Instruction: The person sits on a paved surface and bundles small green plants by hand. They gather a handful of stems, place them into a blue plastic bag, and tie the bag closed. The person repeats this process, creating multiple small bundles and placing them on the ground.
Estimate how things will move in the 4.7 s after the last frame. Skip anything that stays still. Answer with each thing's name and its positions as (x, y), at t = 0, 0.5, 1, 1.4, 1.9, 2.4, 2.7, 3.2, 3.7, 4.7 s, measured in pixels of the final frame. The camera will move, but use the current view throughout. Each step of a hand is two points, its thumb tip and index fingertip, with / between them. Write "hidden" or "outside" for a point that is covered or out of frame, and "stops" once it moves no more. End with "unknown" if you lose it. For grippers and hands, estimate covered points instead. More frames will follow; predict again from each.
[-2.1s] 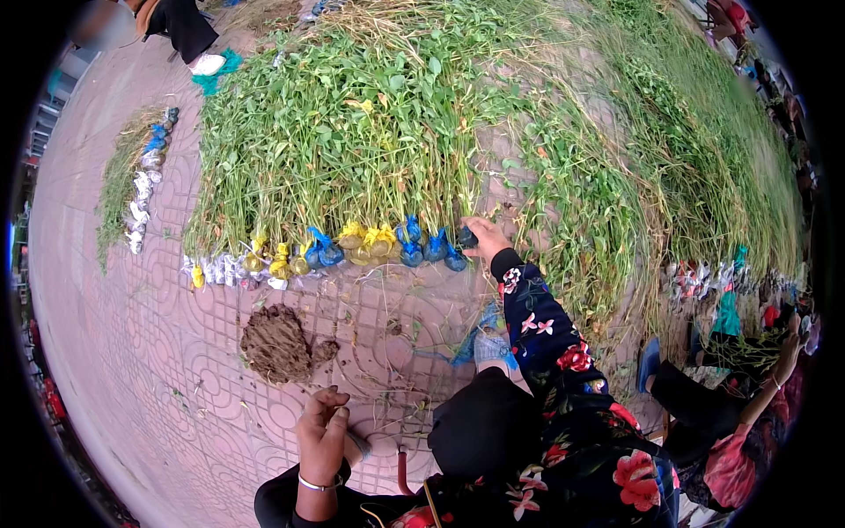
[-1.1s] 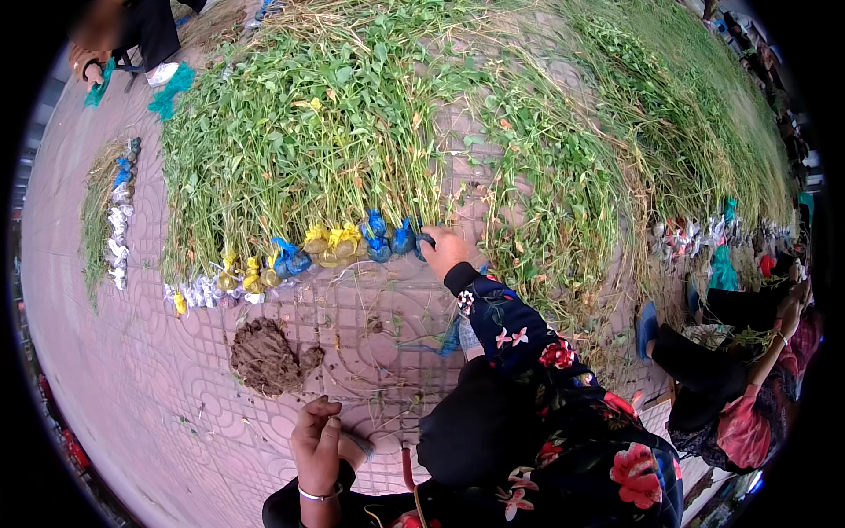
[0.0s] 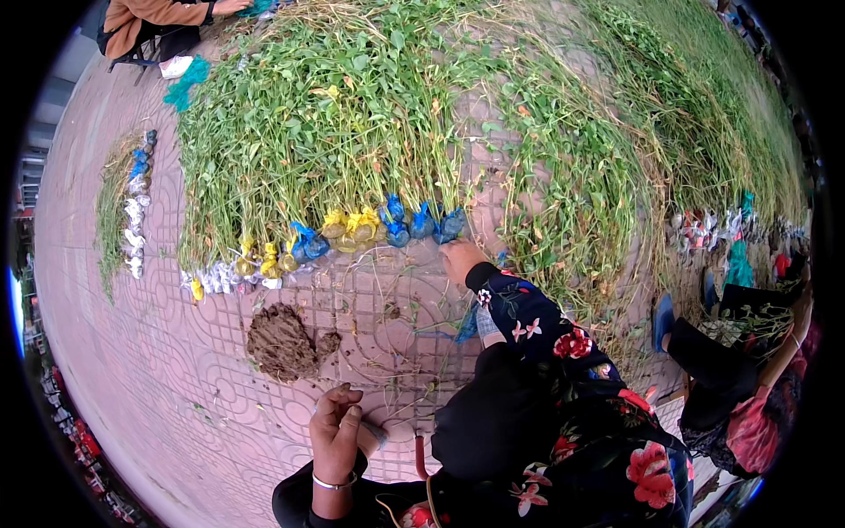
left hand: (354, 410)/(350, 392) (356, 410)/(351, 392) (358, 411)/(353, 394) (357, 406)/(356, 393) (352, 389)/(350, 381) (339, 415)/(335, 396) (516, 462)/(524, 430) (550, 407)/(557, 381) (550, 401)/(560, 377) (565, 394)/(573, 373)
right hand: (447, 259)/(445, 254) (448, 258)/(445, 250) (479, 267)/(478, 256) (505, 255)/(508, 257) (629, 219)/(626, 212) (571, 306)/(570, 306) (552, 323)/(552, 320) (531, 326)/(531, 319) (528, 313)/(526, 312) (654, 311)/(643, 280)

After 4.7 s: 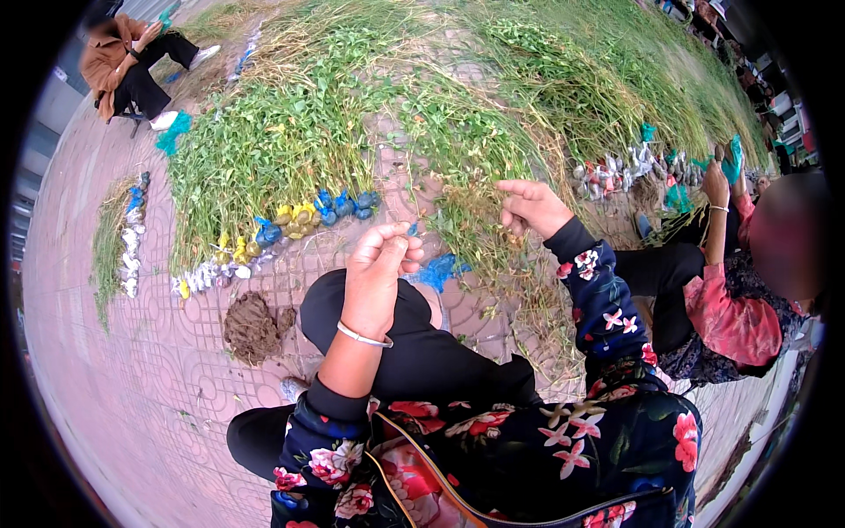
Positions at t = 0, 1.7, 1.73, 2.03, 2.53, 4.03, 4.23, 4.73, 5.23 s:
handful of thin green stems: (482, 211) (415, 220) (415, 220) (416, 226) (419, 229) (387, 239) (385, 238) (400, 247) (405, 256)
left hand: (399, 238)/(406, 227) (428, 248)/(422, 245) (427, 247)/(421, 247) (415, 251)/(411, 248) (423, 256)/(418, 253) (342, 227)/(350, 224) (343, 224)/(350, 221) (346, 225)/(354, 227) (356, 228)/(361, 228)
right hand: (506, 202)/(494, 187) (436, 229)/(440, 225) (436, 229)/(442, 225) (447, 239)/(444, 231) (447, 244)/(447, 236) (634, 125)/(629, 124) (651, 131)/(648, 126) (542, 289)/(538, 288) (537, 343)/(541, 342)

